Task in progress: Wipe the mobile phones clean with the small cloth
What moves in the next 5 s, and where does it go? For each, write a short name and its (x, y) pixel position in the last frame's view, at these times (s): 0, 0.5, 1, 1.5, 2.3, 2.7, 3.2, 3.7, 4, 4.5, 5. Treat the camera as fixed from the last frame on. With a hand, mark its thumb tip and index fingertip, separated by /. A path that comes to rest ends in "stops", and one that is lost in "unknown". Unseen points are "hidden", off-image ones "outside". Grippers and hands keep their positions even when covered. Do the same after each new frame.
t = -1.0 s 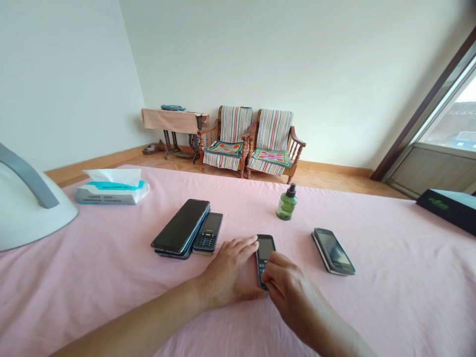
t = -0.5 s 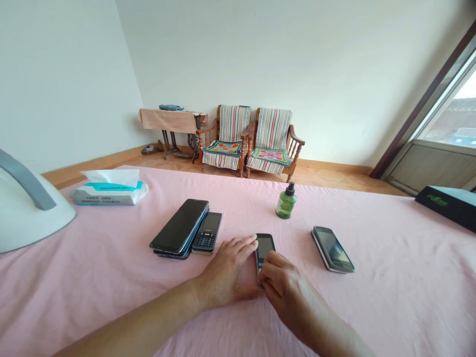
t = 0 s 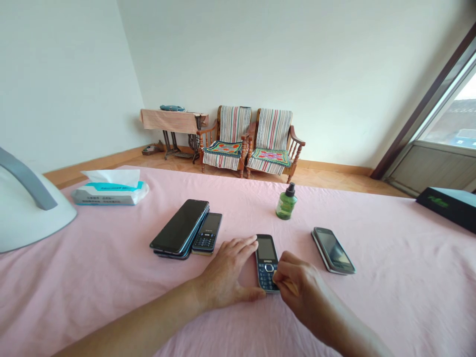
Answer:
small orange cloth: (276, 278) (297, 283) (290, 274) (293, 286) hidden hidden hidden hidden hidden hidden hidden
right hand: (285, 282)/(280, 293) (297, 281)/(292, 291) (288, 273)/(284, 282) (294, 283)/(290, 293) (279, 282)/(279, 299) (279, 281)/(278, 295) (276, 279)/(279, 296) (271, 281)/(273, 298) (274, 281)/(276, 298) (276, 283)/(274, 297) (289, 284)/(286, 296)

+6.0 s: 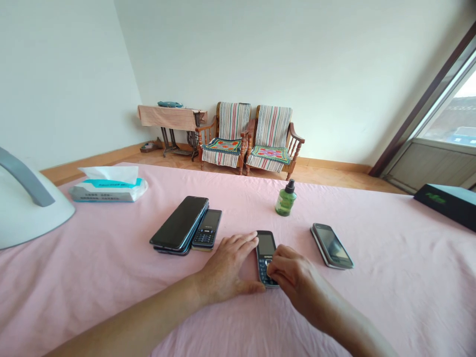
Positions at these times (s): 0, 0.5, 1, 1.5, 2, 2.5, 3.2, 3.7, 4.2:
small orange cloth: (271, 275) (275, 285) (280, 271) (279, 274) (270, 285) (266, 282) (282, 273) (286, 262) (283, 265)
right hand: (277, 272)/(276, 289) (279, 277)/(280, 295) (280, 268)/(278, 281) (282, 275)/(280, 289) (280, 283)/(279, 297) (278, 281)/(275, 296) (285, 272)/(280, 281) (282, 263)/(278, 269) (279, 262)/(273, 269)

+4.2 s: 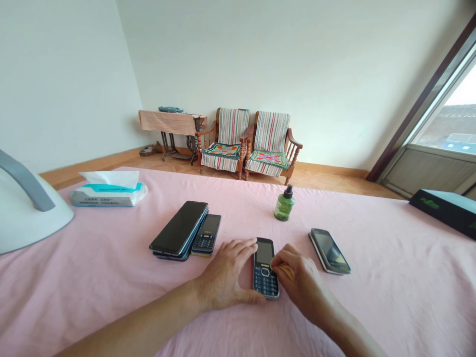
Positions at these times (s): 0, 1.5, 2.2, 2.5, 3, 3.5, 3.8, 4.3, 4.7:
dark blue keypad phone: (265, 268) (264, 267) (260, 254) stops
small orange cloth: (282, 270) (285, 261) (278, 273) (285, 268) (272, 241) (274, 241) (277, 236) (270, 252) (267, 256)
left hand: (269, 305)/(261, 249) (265, 310)/(269, 262) (256, 280)/(258, 271) (245, 270)/(252, 271) (246, 269)/(251, 272) (248, 272)/(252, 273) (249, 271)/(253, 272) (248, 270)/(250, 273) (250, 271)/(249, 274)
right hand: (278, 267)/(272, 274) (272, 253)/(272, 260) (269, 254)/(268, 259) (276, 244)/(274, 248) (269, 238)/(264, 239) (271, 238)/(264, 239) (274, 234)/(267, 233) (266, 248)/(257, 247) (264, 255)/(255, 256)

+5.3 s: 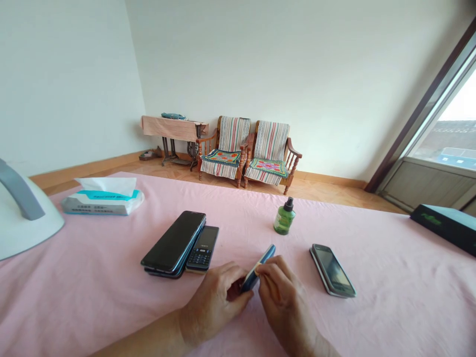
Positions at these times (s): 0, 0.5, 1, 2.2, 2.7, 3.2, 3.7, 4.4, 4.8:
dark blue keypad phone: (257, 269) (258, 269) (259, 268) (257, 273) (258, 271) (259, 272) (260, 273) (261, 272) (259, 278)
small orange cloth: (266, 280) (261, 282) (256, 284) (276, 260) (253, 283) (251, 281) (249, 286) (251, 281) (285, 264)
right hand: (265, 275)/(257, 279) (262, 277)/(254, 280) (259, 283)/(249, 284) (275, 261)/(267, 260) (258, 285)/(249, 293) (257, 296)/(245, 294) (257, 299)/(247, 304) (257, 296)/(249, 304) (283, 264)/(276, 262)

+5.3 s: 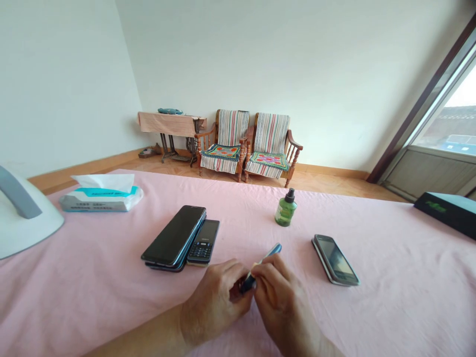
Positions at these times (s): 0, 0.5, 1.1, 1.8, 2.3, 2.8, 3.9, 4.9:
dark blue keypad phone: (261, 266) (261, 266) (265, 252) (257, 256) (258, 264) stops
small orange cloth: (258, 273) (286, 255) (295, 270) (279, 271) (285, 266) (283, 269) (281, 276) (285, 294)
left hand: (247, 287)/(247, 293) (245, 286)/(247, 292) (255, 279)/(257, 274) (256, 270)/(250, 275) (256, 275)/(252, 280) (256, 273)/(253, 277) (257, 277)/(258, 276) (258, 260)/(255, 261)
right hand: (262, 278)/(252, 285) (285, 246)/(280, 246) (291, 242)/(287, 245) (271, 270)/(266, 272) (284, 267)/(274, 256) (279, 271)/(267, 260) (277, 276)/(262, 264) (273, 265)/(267, 272)

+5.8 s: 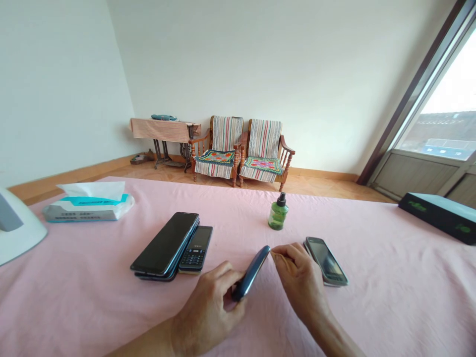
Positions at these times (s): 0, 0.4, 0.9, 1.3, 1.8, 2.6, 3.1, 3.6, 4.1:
small orange cloth: (277, 258) (273, 257) (269, 258) (271, 252) (272, 252) (266, 260) (255, 282) (270, 265) (273, 282)
left hand: (236, 299)/(248, 296) (236, 299)/(249, 299) (237, 296)/(247, 300) (240, 295)/(249, 299) (239, 295)/(248, 300) (238, 297)/(249, 299) (241, 293)/(248, 299) (240, 298)/(250, 299) (244, 287)/(252, 271)
right hand: (277, 257)/(271, 259) (271, 258)/(264, 257) (267, 262)/(257, 258) (271, 251)/(263, 248) (270, 251)/(262, 250) (267, 259)/(256, 255) (254, 283)/(242, 285) (267, 265)/(257, 264) (270, 257)/(265, 259)

